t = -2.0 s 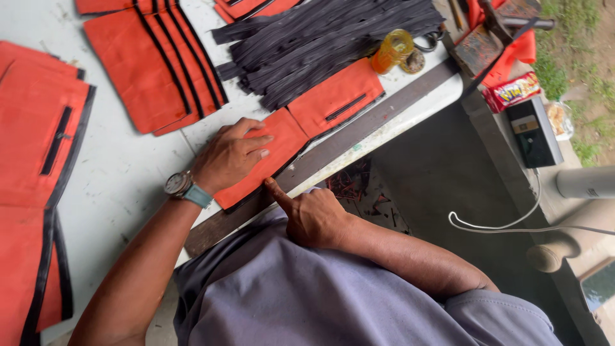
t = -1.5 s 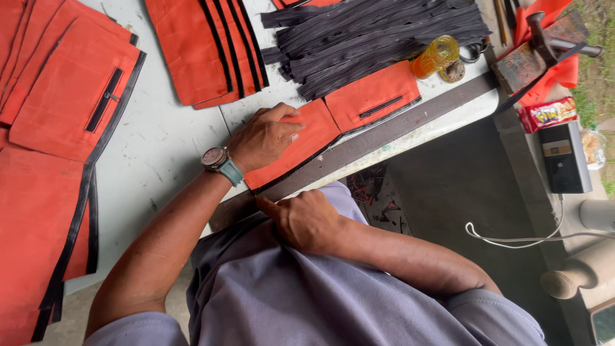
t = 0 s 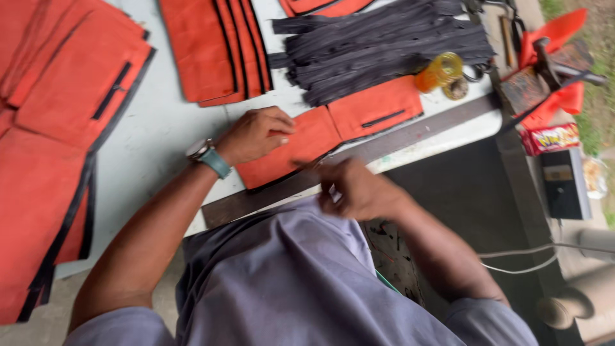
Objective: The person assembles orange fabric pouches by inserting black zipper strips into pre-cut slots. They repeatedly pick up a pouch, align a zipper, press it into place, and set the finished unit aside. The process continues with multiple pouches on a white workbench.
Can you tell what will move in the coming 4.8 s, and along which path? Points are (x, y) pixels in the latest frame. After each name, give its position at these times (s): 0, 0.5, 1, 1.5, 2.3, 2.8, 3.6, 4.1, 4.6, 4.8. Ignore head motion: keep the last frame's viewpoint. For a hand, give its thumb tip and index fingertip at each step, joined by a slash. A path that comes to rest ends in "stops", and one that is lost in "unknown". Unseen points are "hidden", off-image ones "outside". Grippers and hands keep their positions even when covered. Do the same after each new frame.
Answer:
left hand: (285, 140)/(292, 131) (285, 142)/(293, 133) (311, 143)/(326, 127) (309, 147)/(320, 132) (293, 135)/(317, 123) (293, 141)/(319, 122) (293, 141)/(318, 121) (300, 124)/(313, 120) (352, 115)/(347, 99) (364, 111)/(367, 94)
right hand: (332, 199)/(299, 170) (289, 221)/(256, 197) (365, 168)/(345, 136) (355, 156)/(340, 142) (430, 144)/(415, 127) (424, 151)/(419, 122) (423, 155)/(414, 116) (428, 147)/(421, 126) (431, 144)/(441, 114) (431, 143)/(449, 114)

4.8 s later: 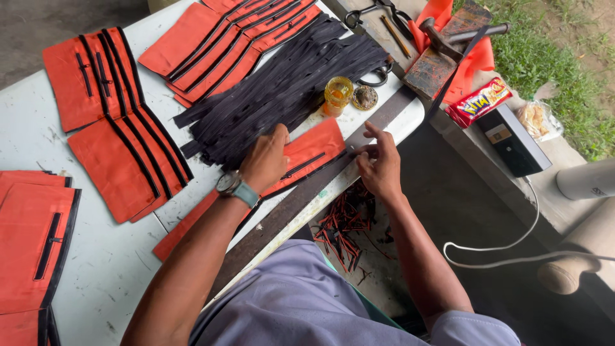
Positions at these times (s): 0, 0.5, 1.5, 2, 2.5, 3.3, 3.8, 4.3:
orange fabric pouch with black zipper: (269, 185) (15, 196) (81, 134) (89, 139) stops
orange fabric pouch with black zipper: (14, 310) (14, 310) (14, 310) (14, 310) (38, 297) (243, 216) (259, 203) (263, 192)
left hand: (289, 155)/(285, 139) outside (49, 90)/(43, 82) (21, 135)/outside (88, 250)/(46, 220) (294, 165)/(286, 134) (297, 177)/(309, 158) (298, 169)/(314, 158)
right hand: (366, 154)/(367, 124) (359, 148)/(370, 118) (345, 158)/(355, 131) (334, 156)/(349, 120) (235, 268)/(222, 224) (367, 98)/(335, 98) (370, 96)/(340, 95) (383, 101)/(360, 82)

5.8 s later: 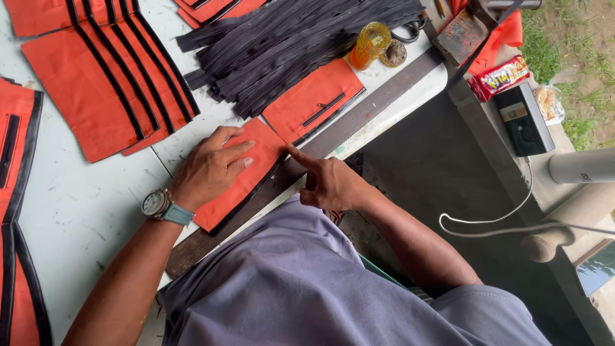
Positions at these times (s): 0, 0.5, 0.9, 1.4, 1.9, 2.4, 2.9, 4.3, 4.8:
left hand: (249, 162)/(250, 143) (249, 157)/(250, 139) (249, 156)/(249, 137) (246, 149)/(251, 133) (249, 145)/(255, 132) (245, 142)/(252, 133) (241, 148)/(245, 135) (237, 150)/(242, 133) (241, 146)/(246, 131)
right hand: (309, 194)/(290, 141) (385, 65)/(389, 42) (388, 51)/(384, 38) (293, 220)/(268, 155) (262, 236)/(232, 198) (236, 226)/(205, 210) (412, 54)/(386, 35) (400, 52)/(385, 28) (285, 228)/(239, 181)

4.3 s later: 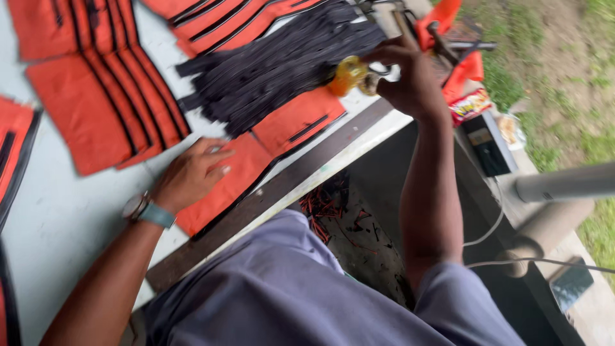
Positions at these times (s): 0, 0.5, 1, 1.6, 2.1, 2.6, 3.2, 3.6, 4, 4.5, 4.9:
left hand: (227, 169)/(232, 153) (231, 166)/(236, 152) (231, 166)/(236, 153) (229, 171)/(237, 155) (216, 179)/(222, 162) (223, 164)/(220, 146) (228, 171)/(227, 153) (217, 178)/(203, 155) (218, 178)/(203, 154) (220, 175)/(206, 153) (273, 140)/(267, 130)
right hand: (375, 83)/(361, 63) (271, 243)/(227, 197) (241, 248)/(201, 230) (296, 168)/(278, 156) (366, 89)/(360, 74) (372, 92)/(361, 72) (362, 143)/(353, 119) (338, 165)/(338, 121) (342, 154)/(339, 123) (294, 200)/(277, 163) (302, 176)/(294, 142)

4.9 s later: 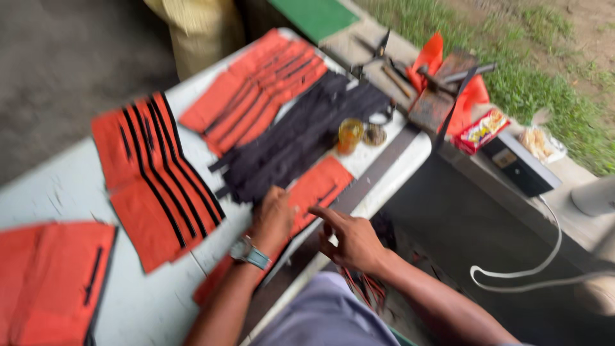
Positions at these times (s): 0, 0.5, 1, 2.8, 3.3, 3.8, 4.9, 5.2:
orange fabric pouch with black zipper: (285, 223) (276, 230) (93, 225) (126, 199) stops
orange fabric pouch with black zipper: (43, 327) (43, 327) (43, 327) (126, 300) (272, 228) (273, 234) (275, 218) (275, 218)
left hand: (298, 208)/(290, 200) (295, 205)/(288, 185) (53, 192)/(43, 185) (148, 245)/(121, 243) (313, 174)/(300, 155) (302, 214)/(312, 202) (283, 241)/(286, 224) (278, 232)/(279, 215)
right hand: (325, 239)/(311, 209) (353, 198)/(356, 168) (349, 189)/(357, 158) (354, 159)/(350, 138) (380, 155)/(369, 139) (357, 219)/(343, 174) (381, 153)/(360, 137) (386, 148)/(359, 131)

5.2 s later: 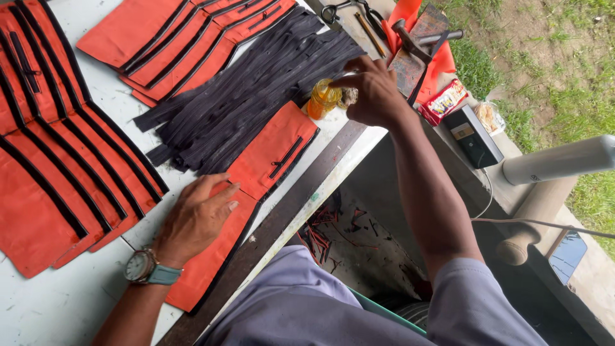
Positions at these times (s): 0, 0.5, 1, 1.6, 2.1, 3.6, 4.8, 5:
orange fabric pouch with black zipper: (242, 189) (242, 189) (242, 189) (242, 189) (242, 189) (242, 189) (234, 203) (236, 208)
left hand: (236, 204)/(236, 184) (226, 211)/(231, 194) (226, 208)/(231, 191) (227, 199)/(233, 187) (227, 205)/(228, 192) (215, 232)/(224, 190) (248, 175)/(237, 163) (249, 169)/(242, 154)
right hand: (358, 111)/(330, 88) (308, 203)/(278, 170) (282, 275)/(247, 216) (243, 300)/(197, 276) (239, 296)/(200, 289) (345, 105)/(336, 96) (336, 152)/(318, 141) (351, 146)/(342, 124)

